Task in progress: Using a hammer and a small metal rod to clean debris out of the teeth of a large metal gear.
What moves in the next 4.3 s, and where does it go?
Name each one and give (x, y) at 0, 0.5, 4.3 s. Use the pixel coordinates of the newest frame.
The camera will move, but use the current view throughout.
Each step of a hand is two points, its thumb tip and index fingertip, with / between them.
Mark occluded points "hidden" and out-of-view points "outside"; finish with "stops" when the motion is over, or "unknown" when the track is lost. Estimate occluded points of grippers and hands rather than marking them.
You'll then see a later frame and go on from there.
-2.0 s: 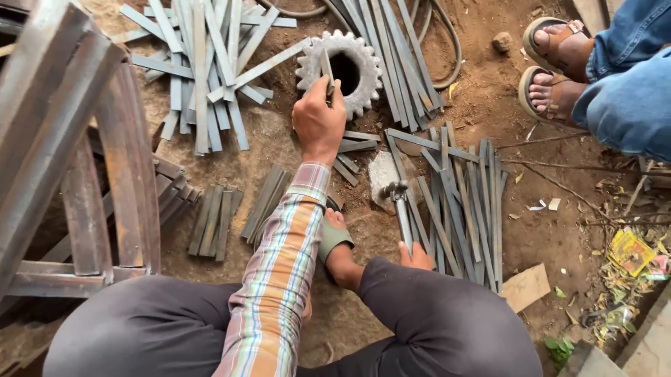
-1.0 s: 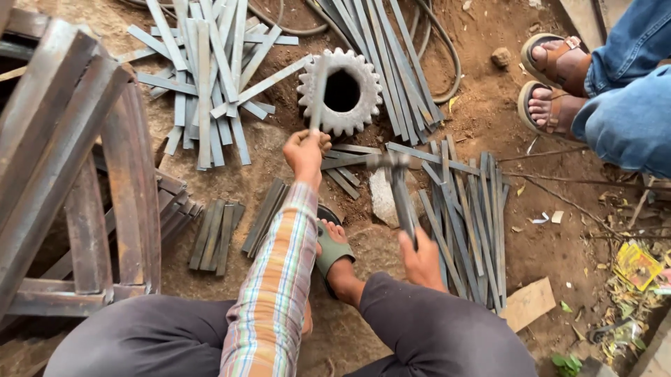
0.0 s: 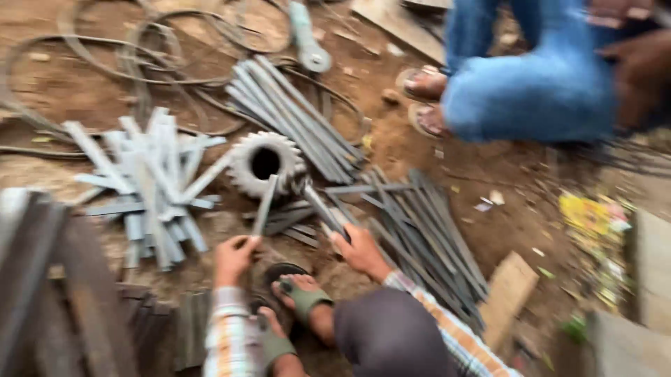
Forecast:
metal hammer: (320, 206) hidden (402, 308)
left hand: (254, 240)/(255, 244) (292, 253)/(274, 248) unknown
right hand: (345, 238)/(348, 234) (430, 363)/(425, 344) (412, 273)/(422, 258)

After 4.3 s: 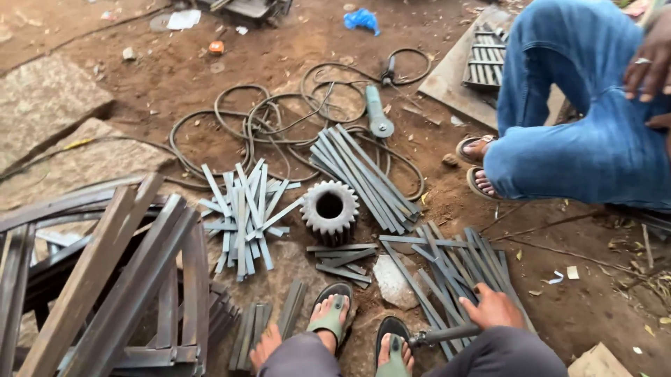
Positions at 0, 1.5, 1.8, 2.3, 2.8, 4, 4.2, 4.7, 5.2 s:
metal hammer: (446, 334) (443, 320) (447, 338) (397, 225) (353, 206) (351, 204) (350, 204) (387, 226) (402, 272)
short flat metal strip: hidden (331, 232) (335, 225) (335, 223) (335, 224) (337, 228) (337, 228) (333, 223) (342, 217)
right hand: (460, 299)/(476, 290) (468, 322)/(479, 308) (474, 355)/(472, 340) (397, 246)/(402, 256) (363, 218)/(373, 222) (358, 220)/(367, 223) (357, 219)/(367, 221) (389, 241)/(398, 250) (407, 288)/(415, 301)

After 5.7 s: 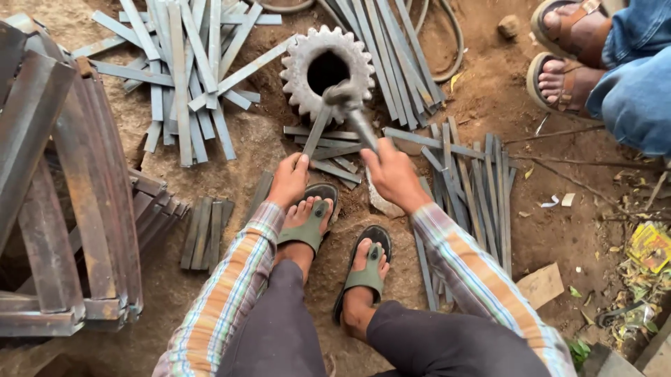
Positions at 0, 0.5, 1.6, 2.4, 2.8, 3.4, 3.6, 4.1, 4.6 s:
metal hammer: (356, 118) (368, 108) (411, 217) (414, 218) (401, 172) (327, 96) (341, 55) (333, 72) (341, 62)
short flat metal strip: (317, 131) (317, 131) (308, 81) (312, 75) (298, 79) (304, 68) (301, 73) (299, 91) (296, 91)
left hand: (306, 156)/(310, 168) (301, 160)/(298, 157) (311, 116)/(311, 107) (311, 90)/(319, 88) (295, 119)/(299, 127) (297, 103)/(297, 119) (297, 110)/(297, 126) (291, 120)/(290, 137) (291, 128)/(292, 143)
right hand: (370, 151)/(376, 156) (373, 141)/(381, 153) (410, 237)/(419, 247) (411, 237)/(419, 245) (407, 208)/(408, 213) (354, 134)/(363, 136) (356, 121)/(368, 123) (356, 103)/(370, 106) (363, 109)/(374, 120)

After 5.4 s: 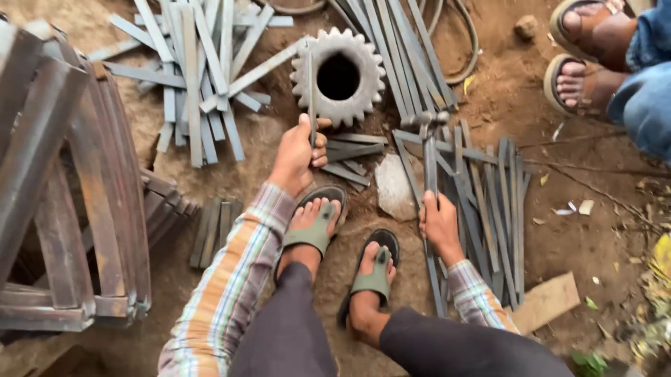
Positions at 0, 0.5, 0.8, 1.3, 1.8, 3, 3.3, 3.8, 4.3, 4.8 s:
metal hammer: (430, 157) (408, 180) (408, 178) (407, 180) (422, 135) (361, 81) (347, 68) (413, 179) (412, 188) (353, 105)
short flat metal strip: (311, 94) (313, 90) (313, 88) (313, 91) (308, 87) (311, 91) (312, 86) (317, 85) (305, 76) (304, 85)
left hand: (303, 114)/(327, 124) (306, 103)/(329, 98) (308, 104)/(329, 94) (310, 106)/(325, 98) (306, 117)/(309, 131) (312, 119)/(309, 131) (311, 119)/(308, 132) (314, 110)/(325, 113) (307, 110)/(313, 120) (300, 111)/(296, 123)
right hand: (428, 194)/(424, 208) (410, 208)/(412, 223) (410, 207)/(411, 221) (409, 208)/(408, 222) (421, 193)/(420, 200) (370, 107)/(382, 110) (365, 120)/(377, 124) (413, 214)/(418, 220) (413, 225)/(419, 232) (370, 147)/(376, 149)

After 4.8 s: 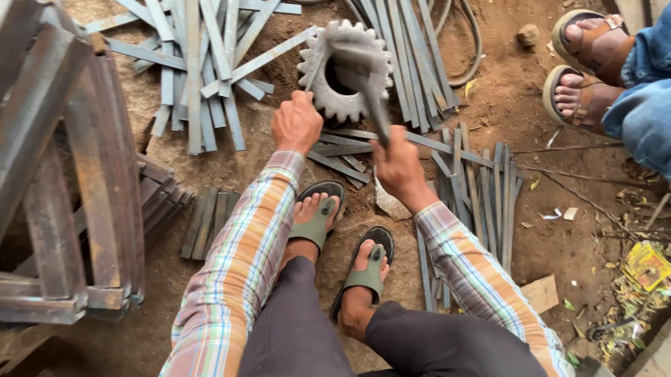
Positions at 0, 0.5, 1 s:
metal hammer: (368, 92) (364, 44) (396, 32)
right hand: (381, 138)/(387, 140) (376, 108)/(387, 113) (387, 78)/(404, 82)

